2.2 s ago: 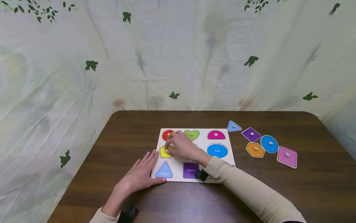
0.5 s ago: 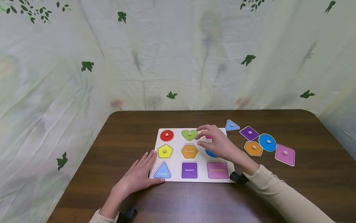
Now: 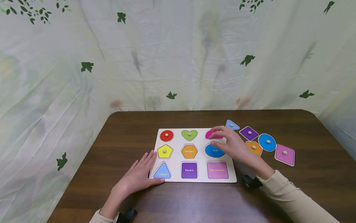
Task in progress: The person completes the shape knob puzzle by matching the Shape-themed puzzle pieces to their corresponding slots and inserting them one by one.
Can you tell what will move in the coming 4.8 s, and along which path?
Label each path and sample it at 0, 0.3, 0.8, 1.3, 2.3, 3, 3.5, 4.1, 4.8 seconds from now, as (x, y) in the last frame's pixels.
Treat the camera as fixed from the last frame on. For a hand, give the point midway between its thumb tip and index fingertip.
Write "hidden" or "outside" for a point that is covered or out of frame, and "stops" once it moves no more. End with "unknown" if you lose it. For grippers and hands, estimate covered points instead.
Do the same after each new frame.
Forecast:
orange hexagon puzzle piece: (254, 148) (254, 148) (254, 148) (254, 148) (251, 147) (239, 144) (229, 144) (217, 146) (205, 147)
right hand: (205, 142) (215, 143) (231, 146) (245, 148) (246, 147) (234, 144) (224, 144) (212, 146) (199, 147)

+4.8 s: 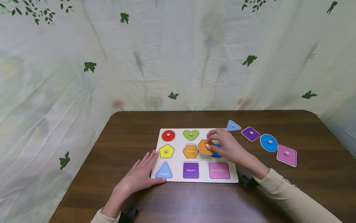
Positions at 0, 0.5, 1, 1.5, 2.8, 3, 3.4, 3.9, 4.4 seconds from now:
orange hexagon puzzle piece: (206, 147) (198, 148) (192, 150) stops
right hand: (201, 147) (193, 147) (188, 149) (185, 150) (202, 144) (208, 143) (220, 143) (235, 143) (248, 142)

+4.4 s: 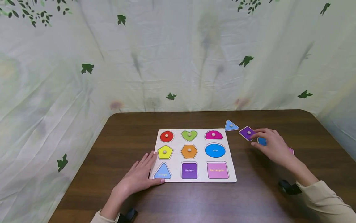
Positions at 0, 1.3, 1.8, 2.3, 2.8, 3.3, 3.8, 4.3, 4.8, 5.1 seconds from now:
blue oval puzzle piece: (263, 141) (266, 142) (264, 142) (260, 142) (250, 144) (240, 146) (231, 146) (222, 147) (216, 149) (215, 150)
right hand: (246, 141) (261, 142) (260, 142) (255, 141) (245, 143) (235, 145) (227, 146) (218, 146) (210, 149) (209, 149)

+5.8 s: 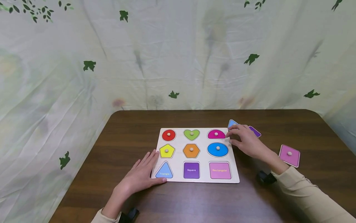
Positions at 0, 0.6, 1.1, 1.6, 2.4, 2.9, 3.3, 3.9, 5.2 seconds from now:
light blue triangle puzzle piece: (233, 123) (233, 123) (234, 126) (233, 126) (232, 127) (230, 132) (224, 138) (217, 145) (191, 159)
right hand: (223, 140) (229, 129) (229, 125) (229, 125) (229, 126) (226, 133) (220, 139) (212, 145) (186, 160)

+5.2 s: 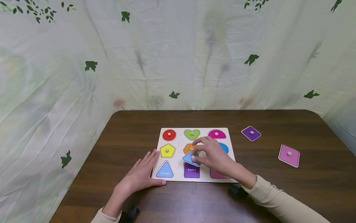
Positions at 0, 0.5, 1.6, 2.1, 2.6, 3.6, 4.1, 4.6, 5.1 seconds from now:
light blue triangle puzzle piece: (191, 159) (181, 163) (165, 169) stops
right hand: (187, 159) (176, 163) (160, 170) unknown

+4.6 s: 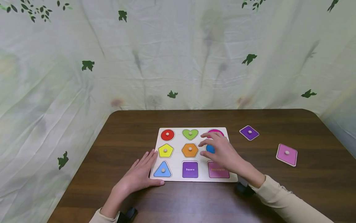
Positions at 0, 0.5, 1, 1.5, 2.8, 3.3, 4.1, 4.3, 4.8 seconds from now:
purple square puzzle piece: (249, 133) (249, 133) (249, 133) (249, 133) (248, 133) (245, 132) (233, 137) (229, 139) (220, 147)
right hand: (195, 151) (210, 145) (224, 139) (236, 133) (244, 133) (240, 132) (229, 137) (225, 140) (216, 148)

